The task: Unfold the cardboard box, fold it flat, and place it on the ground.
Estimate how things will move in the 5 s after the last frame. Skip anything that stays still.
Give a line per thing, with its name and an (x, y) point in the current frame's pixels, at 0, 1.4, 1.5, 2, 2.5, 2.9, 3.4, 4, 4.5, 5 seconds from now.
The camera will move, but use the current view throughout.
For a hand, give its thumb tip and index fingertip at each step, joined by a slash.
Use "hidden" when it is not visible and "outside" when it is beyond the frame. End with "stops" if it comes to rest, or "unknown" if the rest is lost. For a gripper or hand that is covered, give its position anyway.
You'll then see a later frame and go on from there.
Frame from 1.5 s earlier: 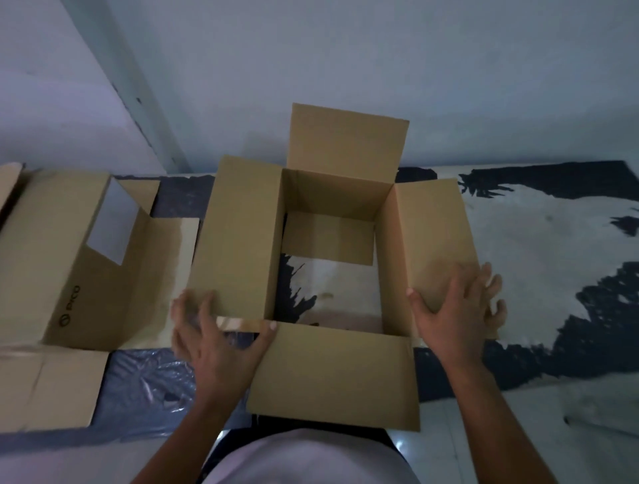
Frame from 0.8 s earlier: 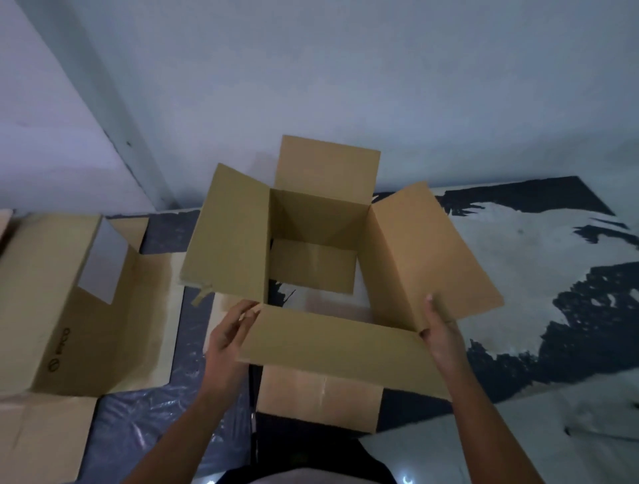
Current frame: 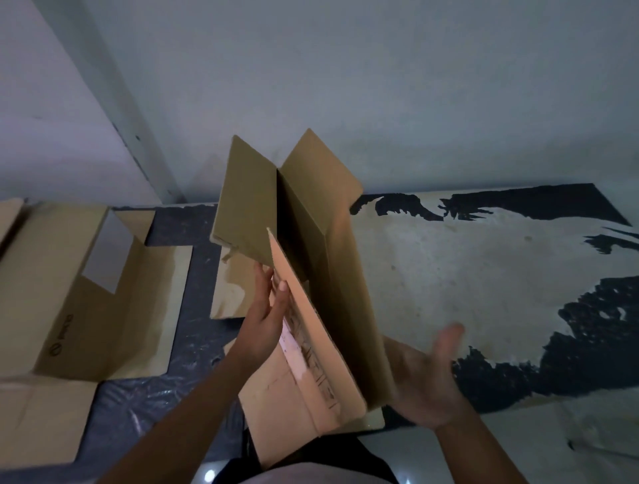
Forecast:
brown cardboard box with shipping label: (305, 304) (313, 300) (309, 300) (369, 293) (404, 285) (398, 266) (388, 309) (319, 295) outside hidden
left hand: (285, 284)/(264, 255) (317, 282)/(313, 267) (291, 285)/(285, 277) (287, 303)/(275, 307) (329, 291)/(321, 301) (308, 264)/(326, 281) (314, 278)/(313, 284) (232, 263)/(235, 286) outside unknown
right hand: (408, 323)/(344, 315) (338, 225)/(335, 220) (338, 223)/(333, 218) (429, 222)/(424, 219) (469, 226)/(461, 221) (473, 217)/(463, 216) (455, 265)/(450, 263) (377, 234)/(373, 221) outside/(5, 148) unknown

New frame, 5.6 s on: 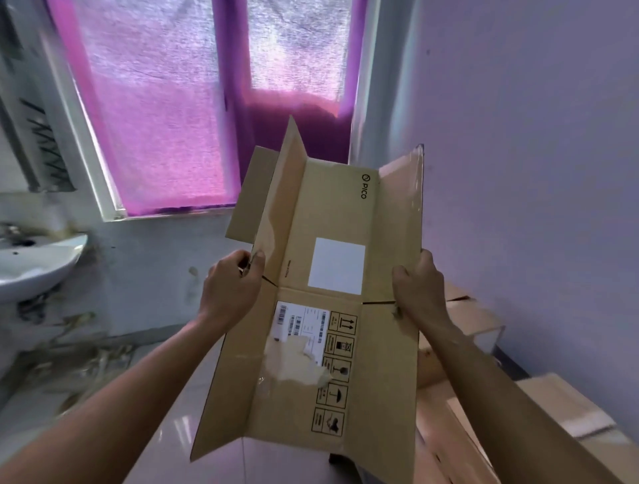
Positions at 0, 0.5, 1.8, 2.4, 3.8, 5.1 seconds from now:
brown cardboard box with shipping label: (324, 299) (296, 245) (331, 341) (342, 361) (314, 245) hidden
left hand: (260, 247)/(259, 269) (271, 214)/(265, 227) (319, 311)/(316, 315) (331, 333)/(331, 332) (361, 245)/(371, 247) outside
right hand: (397, 266)/(402, 255) (346, 245)/(351, 239) (353, 356)/(358, 355) (363, 382)/(369, 383) (361, 244)/(368, 250) outside

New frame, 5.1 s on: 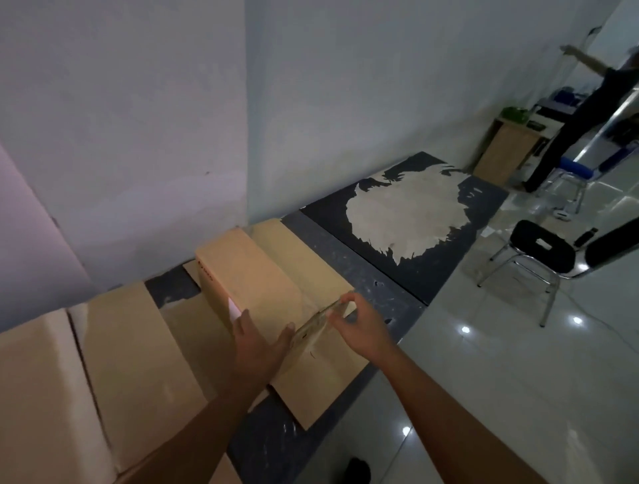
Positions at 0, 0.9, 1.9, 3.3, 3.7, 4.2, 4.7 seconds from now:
brown PICO cardboard box with white sticker: (270, 304) (369, 254) (367, 268) (375, 261) (363, 269) (354, 264) (342, 262)
left hand: (294, 326)/(250, 309) (356, 297)/(305, 285) (313, 338)/(290, 330) (361, 314)/(295, 310) (358, 321)/(304, 313) stops
right hand: (327, 312)/(338, 300) (377, 281)/(365, 257) (418, 258)/(405, 266) (407, 306)/(374, 292) (360, 275)/(352, 272) (340, 262)/(326, 247) (309, 239)/(298, 214)

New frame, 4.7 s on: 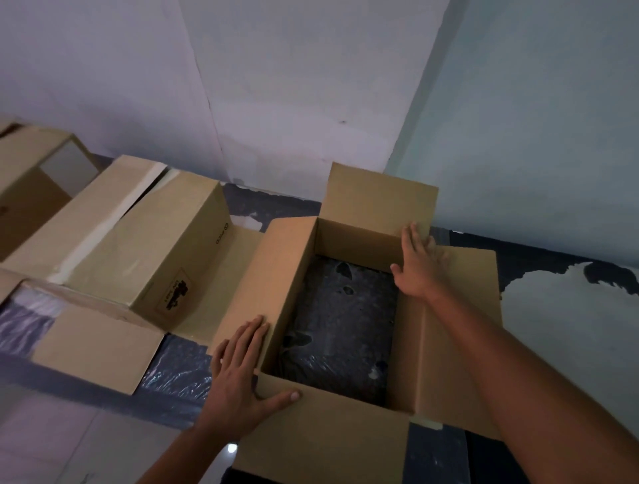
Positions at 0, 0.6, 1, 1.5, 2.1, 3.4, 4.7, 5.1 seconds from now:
brown PICO cardboard box with white sticker: (344, 319) (351, 322) (350, 329) (345, 331) (368, 356) (359, 357) (502, 369) (532, 397)
left hand: (299, 394)/(268, 321) (270, 360)/(268, 321) (263, 364)/(233, 337) (264, 353)/(268, 356) (340, 350)/(341, 330) (387, 339)/(358, 294) (405, 342)/(389, 344) (441, 357)/(421, 354)
right hand: (391, 265)/(407, 229) (417, 300)/(430, 272) (431, 395)/(491, 398) (455, 380)/(438, 375) (554, 477)/(472, 424) (360, 293)/(367, 258) (630, 339)/(629, 318) outside

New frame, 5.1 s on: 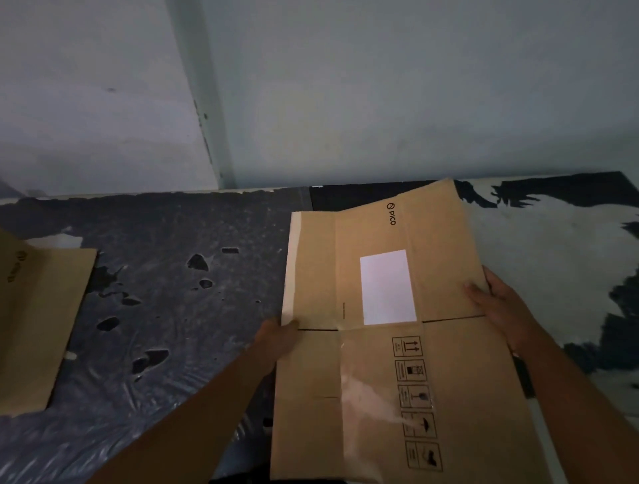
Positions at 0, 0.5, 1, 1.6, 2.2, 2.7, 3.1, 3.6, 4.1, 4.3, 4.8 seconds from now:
brown PICO cardboard box with white sticker: (379, 329) (360, 336) (183, 327) hidden hidden hidden outside outside outside outside outside
left hand: (301, 321)/(289, 322) (288, 310)/(285, 309) (57, 313)/(61, 339) unknown
right hand: (465, 281)/(463, 264) (424, 297)/(430, 282) (273, 250)/(292, 219) unknown

